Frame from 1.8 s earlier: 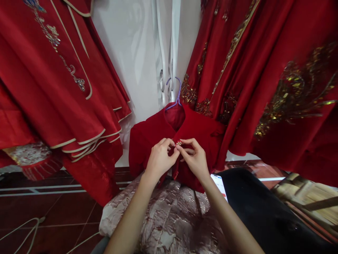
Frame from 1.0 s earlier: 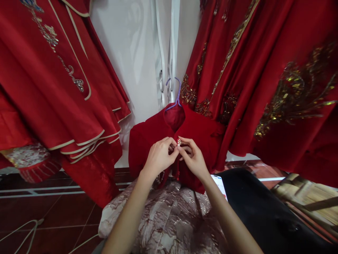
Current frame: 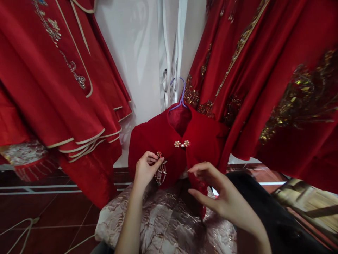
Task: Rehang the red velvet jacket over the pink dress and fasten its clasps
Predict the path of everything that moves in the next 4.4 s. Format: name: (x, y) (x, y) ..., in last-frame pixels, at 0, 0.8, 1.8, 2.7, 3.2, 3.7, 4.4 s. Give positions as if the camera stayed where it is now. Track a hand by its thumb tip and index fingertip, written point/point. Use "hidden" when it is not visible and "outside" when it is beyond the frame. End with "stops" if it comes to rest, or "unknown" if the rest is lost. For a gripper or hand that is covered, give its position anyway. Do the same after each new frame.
left hand: (162, 158)/(156, 159) (162, 155)/(160, 155) (164, 158)/(162, 155) (160, 162)/(164, 155) (163, 161)/(165, 156) (160, 161)/(162, 156) (157, 161)/(158, 159)
right hand: (191, 188)/(190, 172) (166, 162)/(165, 153) (167, 160)/(164, 150) (169, 164)/(164, 153) (167, 162)/(164, 151) (166, 159)/(164, 153) (170, 162)/(167, 157)

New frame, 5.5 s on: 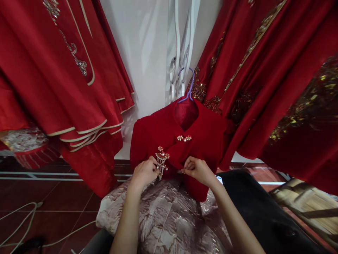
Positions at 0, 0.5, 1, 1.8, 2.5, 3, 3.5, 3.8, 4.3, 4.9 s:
left hand: (158, 170)/(158, 166) (169, 179)/(170, 169) (163, 175)/(165, 170) (162, 168)/(166, 168) (157, 165)/(158, 164) (163, 173)/(164, 171) (165, 171)/(165, 169) (165, 170)/(164, 169) (162, 152)/(163, 151) (163, 150)/(164, 150)
right hand: (182, 171)/(186, 169) (180, 172)/(184, 171) (173, 171)/(169, 166) (170, 169)/(167, 165) (176, 166)/(174, 167) (173, 173)/(173, 168) (169, 172)/(171, 171) (168, 171)/(171, 171) (177, 182)/(179, 180) (174, 183)/(176, 181)

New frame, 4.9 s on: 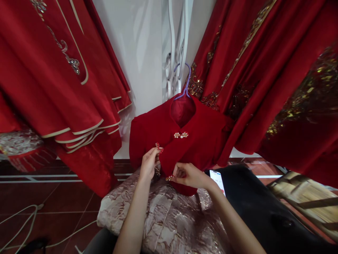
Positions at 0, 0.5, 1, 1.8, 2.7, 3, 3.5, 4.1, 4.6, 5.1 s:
red velvet jacket: (178, 141) (180, 140) (180, 141) (180, 140) (181, 120) (182, 119) (174, 122) (132, 150) (139, 151) (141, 150)
pink brocade dress: (166, 213) (166, 213) (166, 213) (166, 213) (166, 213) (173, 195) (174, 193) stops
left hand: (161, 148)/(162, 148) (181, 139)/(182, 136) (184, 137)/(184, 138) (180, 136)/(179, 134) (129, 108)/(131, 102) (141, 118)/(141, 114) (137, 101)/(134, 101) (121, 140)/(118, 137) (152, 120)/(153, 119) (150, 120)/(149, 117)
right hand: (173, 180)/(175, 178) (185, 184)/(183, 179) (189, 182)/(187, 177) (212, 134)/(209, 129) (200, 125)/(210, 120) (207, 127)/(216, 124) (208, 125)/(217, 123) (219, 120)/(219, 119) (222, 120)/(219, 120) (226, 118)/(222, 118)

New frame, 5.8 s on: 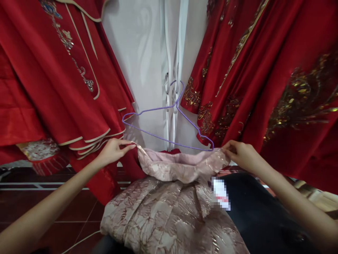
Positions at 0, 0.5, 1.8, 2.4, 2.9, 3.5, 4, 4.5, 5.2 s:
red velvet jacket: (135, 164) (147, 168) (148, 168) (131, 160) (132, 159) (132, 158) (132, 158) (132, 160) (133, 155)
purple wire hanger: (176, 107) (176, 107) (180, 106) (183, 106) (184, 106) (183, 106) stops
left hand: (136, 145)/(136, 143) (170, 146)/(171, 146) (174, 146)/(174, 147) (134, 135)/(133, 134) (136, 133)/(135, 134) (137, 132)/(137, 132) (137, 131)/(139, 130) (141, 137)/(143, 136) (141, 129)/(139, 128)
right hand: (225, 148)/(225, 149) (229, 142)/(229, 142) (210, 124)/(208, 123) (215, 122)/(215, 122) stops

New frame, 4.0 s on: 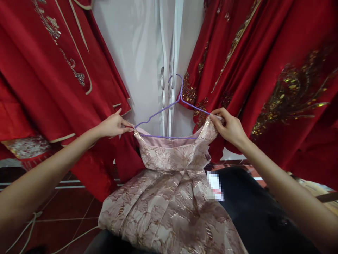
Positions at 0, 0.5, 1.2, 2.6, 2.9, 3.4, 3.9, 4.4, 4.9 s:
red velvet jacket: (128, 155) (127, 156) (128, 152) (132, 152) (126, 151) (154, 128) (161, 125) (172, 121) (173, 126)
left hand: (133, 128)/(134, 127) (136, 133)/(138, 133) (136, 125)/(135, 125) (133, 122)/(132, 125) (120, 120)/(119, 124) (158, 99)/(160, 97) (152, 91)/(153, 95) (134, 92)/(136, 97) (129, 113)/(129, 111)
right hand: (211, 116)/(211, 116) (210, 117)/(210, 117) (209, 117)/(209, 116) (207, 116)/(208, 116) (206, 117)/(206, 117) (191, 121)/(190, 123) (176, 126)/(178, 126) (202, 108)/(201, 103) (223, 109)/(226, 105)

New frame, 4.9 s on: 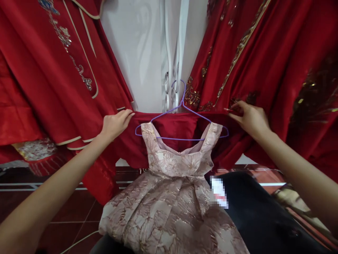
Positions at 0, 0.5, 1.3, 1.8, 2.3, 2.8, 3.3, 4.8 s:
red velvet jacket: (177, 130) (179, 133) (177, 147) (177, 147) stops
left hand: (134, 117)/(133, 115) (153, 121)/(149, 123) (176, 144)/(177, 137) (176, 145)/(178, 142) (181, 145)/(178, 143) (182, 144)/(179, 144) (183, 143)/(181, 143) (180, 144)/(183, 147)
right hand: (228, 114)/(231, 109) (216, 127)/(218, 130) (182, 149)/(186, 138) (183, 143)/(186, 140) (183, 142)/(186, 142) (184, 144)/(186, 140) (185, 145)/(186, 137) (204, 158)/(207, 149)

